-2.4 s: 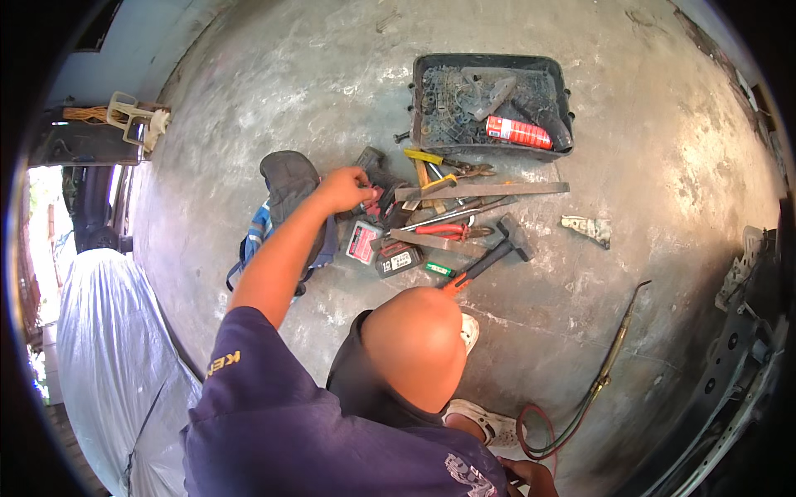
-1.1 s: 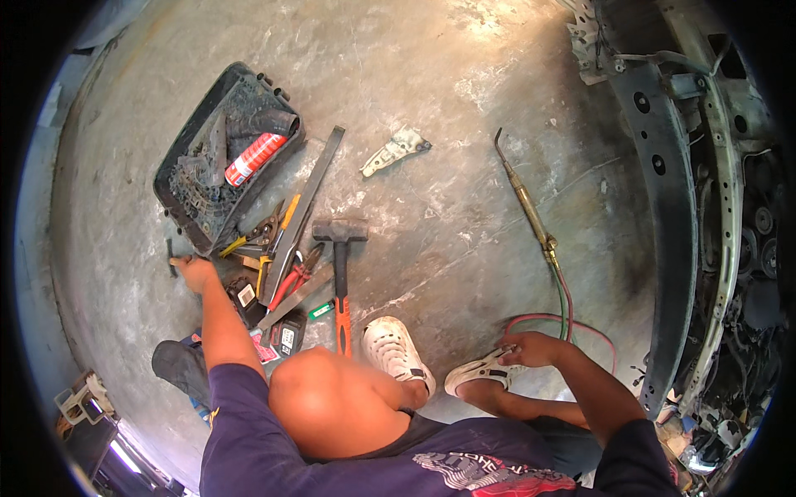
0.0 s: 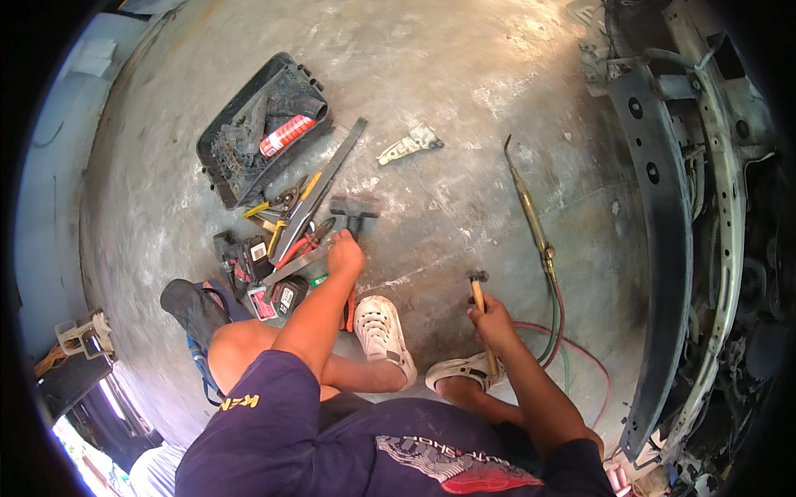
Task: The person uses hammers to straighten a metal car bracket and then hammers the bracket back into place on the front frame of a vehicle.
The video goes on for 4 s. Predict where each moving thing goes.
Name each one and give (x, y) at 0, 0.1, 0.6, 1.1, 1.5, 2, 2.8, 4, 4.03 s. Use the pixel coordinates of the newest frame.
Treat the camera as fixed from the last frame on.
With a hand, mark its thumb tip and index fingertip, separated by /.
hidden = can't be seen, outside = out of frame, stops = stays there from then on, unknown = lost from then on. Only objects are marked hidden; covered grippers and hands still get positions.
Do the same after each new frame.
claw hammer with wooden handle: (481, 307) (484, 306) (500, 290) (511, 247) (503, 241) (475, 238) (488, 176) (490, 175) (501, 184)
sledgehammer with orange and black handle: (351, 255) (364, 246) (420, 236) (420, 236) (420, 236) (409, 245) (396, 253) stops
off-white metal car bracket: (412, 144) (412, 144) (417, 142) (444, 200) (404, 161) (428, 164) (443, 175) stops
left hand: (357, 248)/(345, 237) (371, 245)/(363, 233) (399, 164)/(382, 148) (420, 218)/(425, 217) (389, 180)/(392, 184) (411, 177)/(405, 184) (424, 195)/(419, 181) (412, 194)/(416, 183) (414, 193)/(419, 183)
right hand: (469, 312)/(470, 304) (473, 312)/(474, 300) (497, 324)/(500, 314) (504, 279)/(499, 279) (497, 272)/(501, 271) (482, 271)/(492, 271) (483, 211)/(490, 206) (478, 210)/(487, 210) (480, 216)/(490, 216)

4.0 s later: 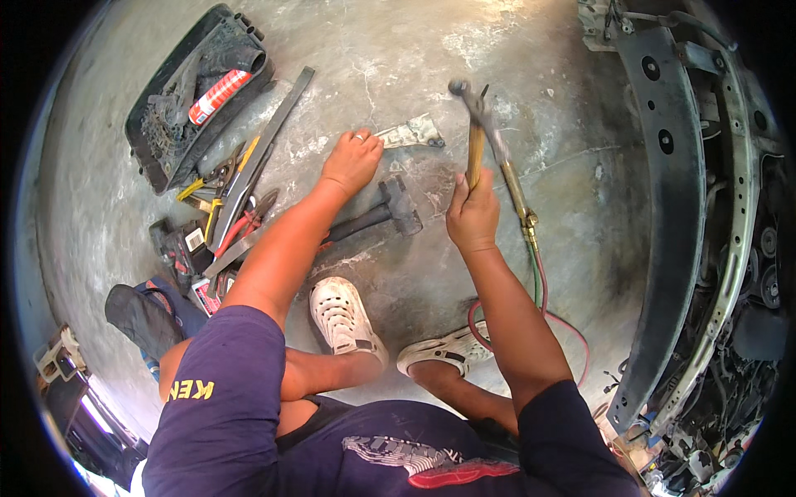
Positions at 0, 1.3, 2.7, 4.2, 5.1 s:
claw hammer with wooden handle: (476, 142) (427, 160) (488, 164) (481, 209) (459, 204)
off-white metal car bracket: (408, 134) (409, 131) (409, 129) (388, 93) (399, 183)
left hand: (371, 155)/(375, 143) (376, 153)/(382, 143) (383, 157)/(382, 142) (391, 123)/(360, 113) (381, 201)/(372, 196)
right hand: (452, 179)/(463, 179) (437, 195)/(447, 192) (473, 199)/(480, 206) (476, 243)/(485, 246) (459, 254)/(465, 248)

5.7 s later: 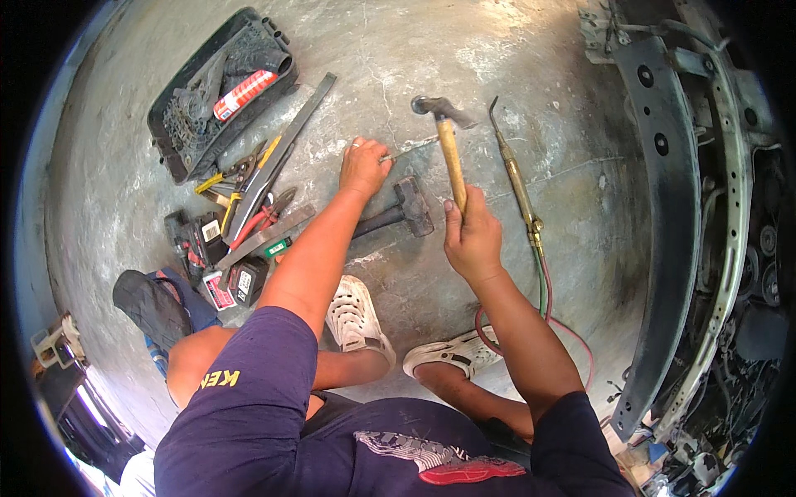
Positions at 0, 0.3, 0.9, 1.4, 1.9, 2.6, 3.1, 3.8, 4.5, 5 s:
claw hammer with wooden handle: (450, 154) (428, 156) (436, 165) (442, 154) (432, 179) (454, 153) (454, 162) (497, 210) (454, 234) (436, 231)
off-white metal car bracket: (415, 147) (410, 148) (423, 151) (421, 151) (433, 151) (421, 141) (425, 148) (409, 150) (404, 188) (403, 188)
left hand: (390, 159)/(384, 156) (390, 162)/(384, 160) (398, 170)/(391, 168) (399, 168)/(393, 166) (399, 168)/(397, 165) (398, 159)/(393, 158) (400, 160)/(396, 157) (382, 171)/(378, 166) (397, 219)/(385, 222) (402, 219)/(391, 225)
right hand: (450, 206)/(458, 195) (437, 203)/(448, 199) (452, 209)/(461, 203) (456, 201)/(467, 196) (455, 212)/(465, 209) (462, 200)/(473, 197) (465, 202)/(474, 198) (488, 246)/(495, 249) (457, 271)/(466, 266) (440, 265)/(449, 262)

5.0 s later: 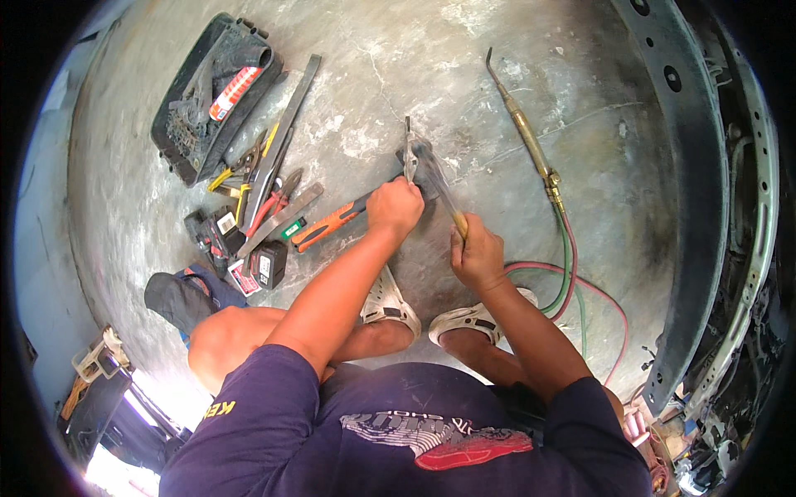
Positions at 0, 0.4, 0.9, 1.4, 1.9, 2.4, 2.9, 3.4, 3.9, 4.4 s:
claw hammer with wooden handle: (445, 194) (442, 204) (454, 206) (460, 190) (462, 194) (460, 192) (462, 172) (493, 183) (503, 188) (503, 188)
sledgehammer with orange and black handle: (358, 205) (358, 205) (358, 205) (358, 205) (358, 205) (358, 205) (358, 205) (358, 205) (376, 196) (383, 201)
off-white metal car bracket: (409, 154) (416, 157) (416, 156) (423, 162) (414, 168) (403, 180) (404, 176) (395, 160) (386, 145) (370, 118)
left hand: (411, 185)/(402, 193) (415, 186)/(407, 195) (417, 190)/(408, 196) (424, 197)/(416, 203) (417, 203)/(404, 210) (412, 208)/(415, 222) (400, 202)/(408, 206) (378, 186)/(372, 168) (373, 166)/(363, 155) (371, 153)/(360, 149)
right hand: (453, 228)/(462, 225) (455, 233)/(465, 230) (454, 236)/(464, 232) (461, 228)/(471, 222) (466, 233)/(475, 225) (463, 232)/(472, 221) (463, 222)/(472, 205) (494, 221)/(504, 209) (421, 199)/(443, 179) (419, 175)/(444, 155)

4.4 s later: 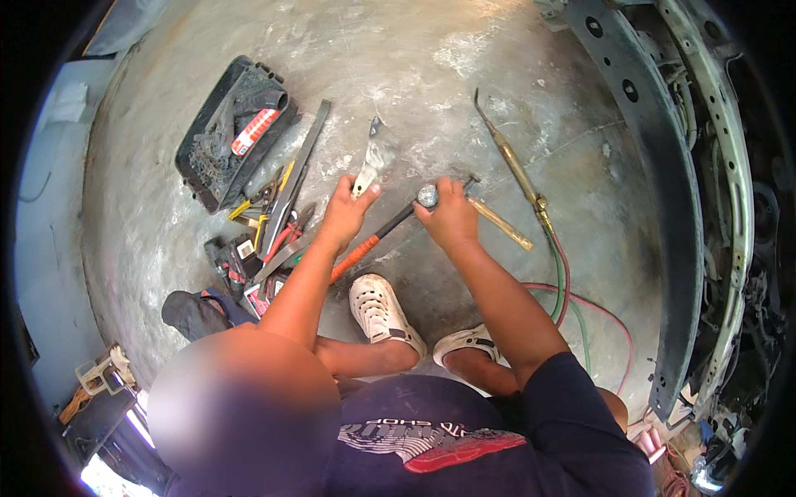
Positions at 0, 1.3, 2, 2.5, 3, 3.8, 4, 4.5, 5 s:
claw hammer with wooden handle: (494, 216) (482, 224) (450, 212) (489, 195) (472, 226) (477, 211) (482, 240) (462, 215) (494, 201)
sledgehammer with orange and black handle: (387, 229) (345, 251) stops
off-white metal car bracket: (374, 158) (416, 199) (412, 196) (426, 207) (422, 205) (421, 206) (420, 205) (421, 211) (424, 202)
left hand: (376, 188)/(366, 185) (412, 222)/(413, 230) (413, 219)/(413, 231) (419, 228)/(415, 231) (420, 229)/(413, 234) (408, 227)/(405, 237) (408, 226)/(404, 236) (411, 227)/(404, 241) (413, 224)/(413, 235)
right hand: (419, 208)/(441, 189) (483, 256)/(486, 251) (463, 245)/(474, 241) (488, 234)/(495, 231) (480, 248)/(487, 243) (479, 241)/(485, 234) (476, 246)/(481, 235) (476, 240)/(485, 235) (492, 230)/(501, 231)

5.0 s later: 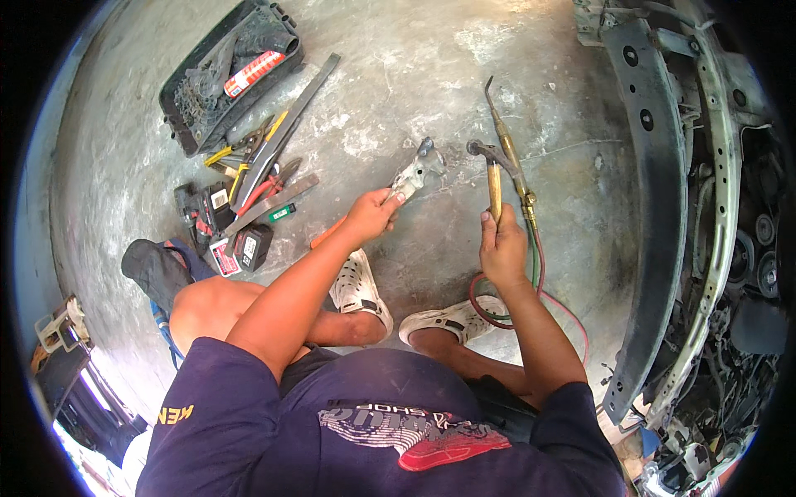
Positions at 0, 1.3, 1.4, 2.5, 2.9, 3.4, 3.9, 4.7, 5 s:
claw hammer with wooden handle: (494, 186) (496, 210) (499, 225) (473, 206) (446, 189) (502, 168) (476, 132) (467, 101) (455, 112)
off-white metal car bracket: (415, 174) (422, 174) (424, 173) (421, 172) (412, 173) (383, 127) (422, 115) stops
left hand: (401, 194)/(398, 206) (406, 191)/(400, 211) (407, 189)/(401, 209) (403, 183)/(399, 202) (394, 187)/(387, 205) (371, 150)/(377, 166) (407, 129)/(374, 135) (398, 128)/(365, 138) (401, 128)/(369, 138)
right hand: (484, 214)/(491, 217) (468, 223)/(478, 221) (468, 225)/(480, 222) (467, 219)/(475, 212) (460, 213)/(469, 210) (494, 203)/(500, 200) (479, 158)/(485, 154) (466, 124)/(475, 122) (460, 135)/(470, 133)

